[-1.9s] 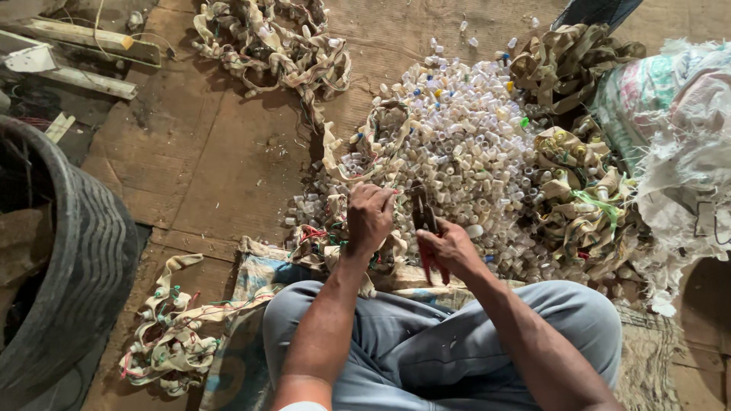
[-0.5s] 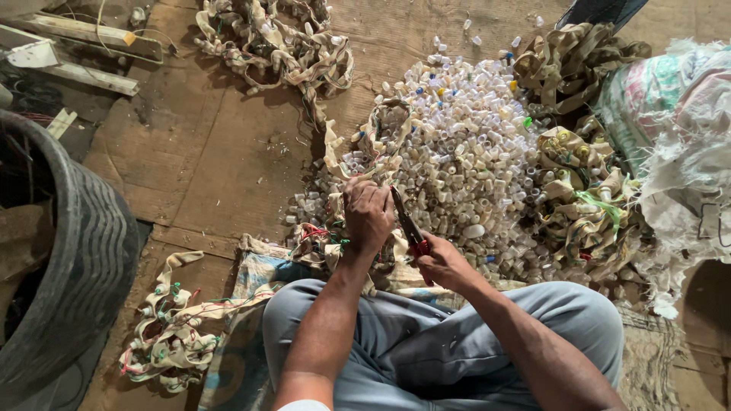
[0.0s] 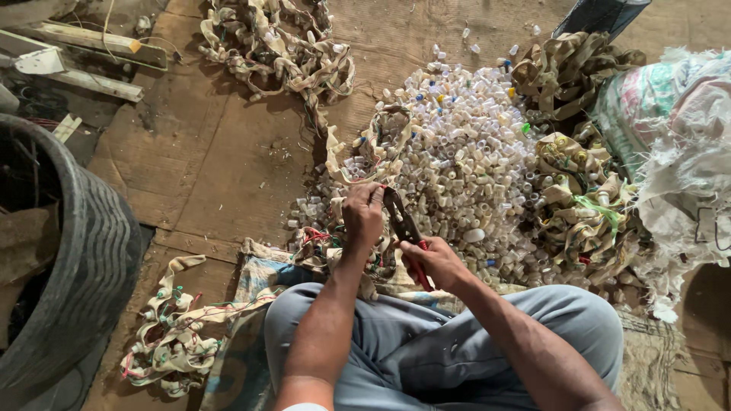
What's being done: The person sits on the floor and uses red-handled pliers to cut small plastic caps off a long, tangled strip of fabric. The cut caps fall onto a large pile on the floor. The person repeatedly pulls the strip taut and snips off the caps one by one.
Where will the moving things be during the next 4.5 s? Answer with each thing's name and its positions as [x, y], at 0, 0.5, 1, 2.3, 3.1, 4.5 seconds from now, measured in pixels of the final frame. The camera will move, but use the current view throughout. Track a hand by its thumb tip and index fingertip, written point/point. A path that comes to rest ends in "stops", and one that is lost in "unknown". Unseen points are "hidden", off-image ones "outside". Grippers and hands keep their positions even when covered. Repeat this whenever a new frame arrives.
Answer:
red-handled pliers: [408, 235] [408, 237] [413, 231] [423, 224] [415, 238] [422, 222]
right hand: [405, 245]/[404, 256] [408, 247]/[409, 253] [425, 250]/[421, 247] [420, 236]/[426, 247] [413, 251]/[411, 246] [420, 228]/[421, 235]

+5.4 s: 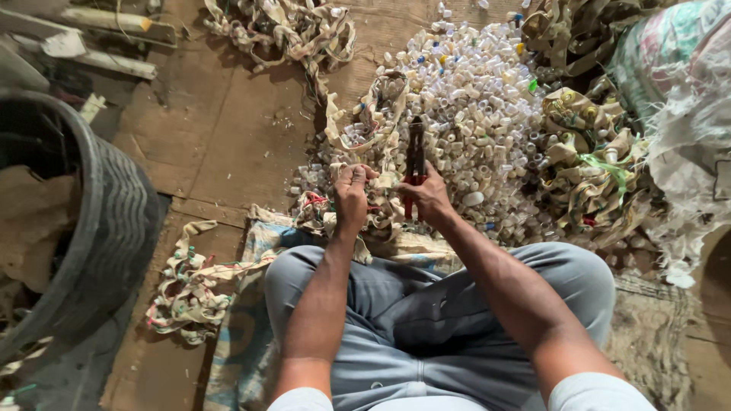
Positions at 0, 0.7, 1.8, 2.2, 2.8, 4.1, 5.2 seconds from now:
red-handled pliers: [415, 167] [425, 169] [447, 179] [433, 203] [452, 174] [419, 207] [431, 188]
tangled fabric strip with caps: [375, 167] [389, 177] [391, 185] [388, 174] [381, 166] [372, 162] [368, 168]
left hand: [359, 167]/[370, 172] [408, 192]/[405, 175] [409, 196]/[406, 201] [389, 177]/[386, 171] [379, 162]/[381, 167] [388, 173]/[387, 168] [355, 157]/[364, 159]
right hand: [395, 185]/[407, 170] [415, 195]/[421, 170] [439, 191]/[440, 172] [433, 218]/[431, 201] [441, 194]/[437, 187] [419, 226]/[428, 225] [418, 196]/[414, 199]

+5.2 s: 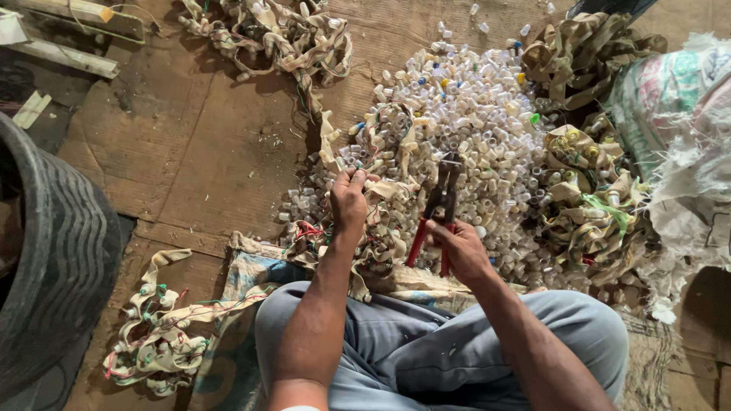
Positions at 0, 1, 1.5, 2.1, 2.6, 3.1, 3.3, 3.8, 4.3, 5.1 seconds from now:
red-handled pliers: [441, 210] [444, 196] [463, 190] [457, 193] [434, 212] [454, 204] [434, 210] [416, 227] stops
tangled fabric strip with caps: [372, 183] [394, 187] [394, 186] [395, 183] [383, 177] [383, 176] [381, 176] [376, 170] stops
left hand: [359, 171]/[368, 172] [411, 217]/[419, 203] [418, 216]/[417, 195] [413, 203]/[414, 200] [395, 192]/[395, 190] [394, 187]/[394, 179] [394, 184]/[393, 180] [383, 179]/[382, 176] [383, 180]/[381, 177] [380, 190]/[385, 183]
right hand: [427, 218]/[420, 219] [423, 215]/[433, 201] [438, 203]/[456, 188] [443, 203]/[452, 188] [432, 217]/[427, 211] [446, 220]/[440, 204] [435, 240]/[426, 217] [435, 261]/[418, 233] [435, 262]/[419, 225] [442, 265]/[425, 225]

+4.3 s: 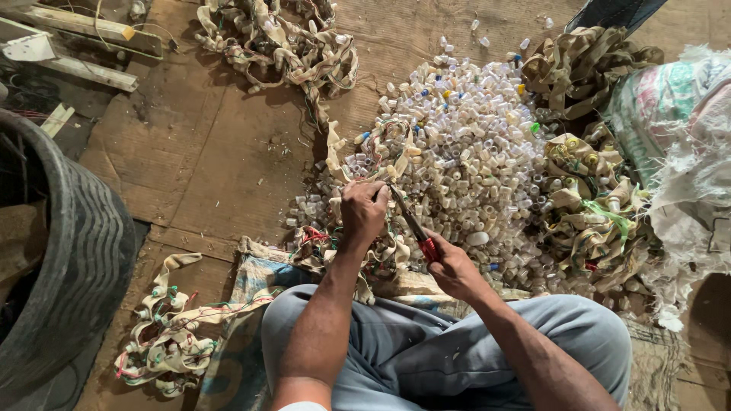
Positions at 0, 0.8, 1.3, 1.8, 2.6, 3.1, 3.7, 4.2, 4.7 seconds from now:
red-handled pliers: [417, 231] [422, 231] [420, 233] [436, 219] [439, 206] [444, 207] [452, 190] [441, 213] [419, 227]
tangled fabric strip with caps: [377, 176] [376, 176] [376, 179] [376, 179] [378, 188] [399, 198] [398, 193] [385, 182] [381, 179]
left hand: [385, 186]/[383, 184] [382, 197]/[387, 189] [376, 199]/[384, 191] [367, 185]/[374, 187] [359, 176]/[366, 177] [394, 198]/[399, 196] [413, 210]/[410, 208] [397, 196]/[392, 192] [381, 194]/[382, 190]
right hand: [437, 266]/[421, 230] [444, 269]/[427, 230] [442, 270]/[423, 235] [428, 231]/[423, 243] [429, 225]/[427, 215] [424, 218]/[429, 212] [434, 210]/[445, 190] [436, 224]/[446, 199] [428, 252]/[424, 225]

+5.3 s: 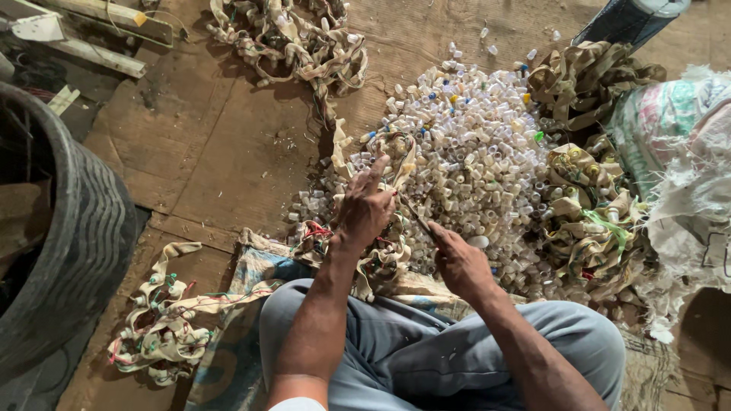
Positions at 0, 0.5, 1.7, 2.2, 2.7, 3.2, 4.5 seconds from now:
red-handled pliers: [424, 225] [428, 228] [420, 232] [417, 237] [436, 220] [430, 228] [447, 195]
tangled fabric strip with caps: [383, 182] [383, 184] [383, 187] [381, 188] [382, 185] [384, 186] [399, 195]
left hand: [392, 201]/[390, 197] [391, 198]/[387, 203] [391, 204]/[391, 193] [384, 203]/[390, 200] [377, 191]/[380, 191] [381, 187]/[379, 180] [403, 206]/[396, 186]
right hand: [438, 254]/[433, 221] [443, 250]/[434, 223] [413, 249]/[427, 252] [427, 260]/[425, 255] [429, 239]/[431, 249] [423, 236]/[422, 235] [429, 213]/[437, 202]

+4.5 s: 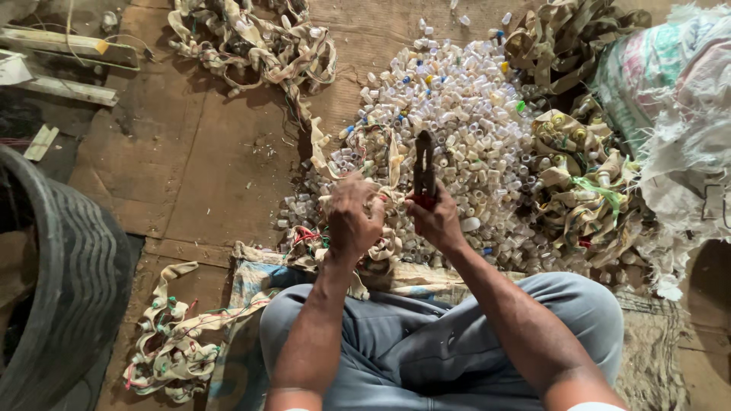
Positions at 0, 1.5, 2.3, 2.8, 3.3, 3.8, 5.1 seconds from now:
red-handled pliers: [425, 183] [416, 218] [418, 225] [412, 228] [410, 227] [421, 222] [457, 186]
tangled fabric strip with caps: [376, 190] [360, 180] [359, 181] [362, 180] [364, 180] [365, 182] [383, 192]
left hand: [380, 199]/[370, 181] [380, 196]/[373, 190] [371, 191]/[365, 192] [380, 193]/[372, 195] [385, 199]/[379, 195] [366, 183]/[366, 180] [382, 195]/[392, 196]
right hand: [408, 203]/[416, 191] [418, 232]/[415, 224] [422, 252]/[417, 248] [424, 250]/[411, 219] [424, 249]/[411, 220] [414, 227]/[415, 242] [435, 189]/[440, 188]

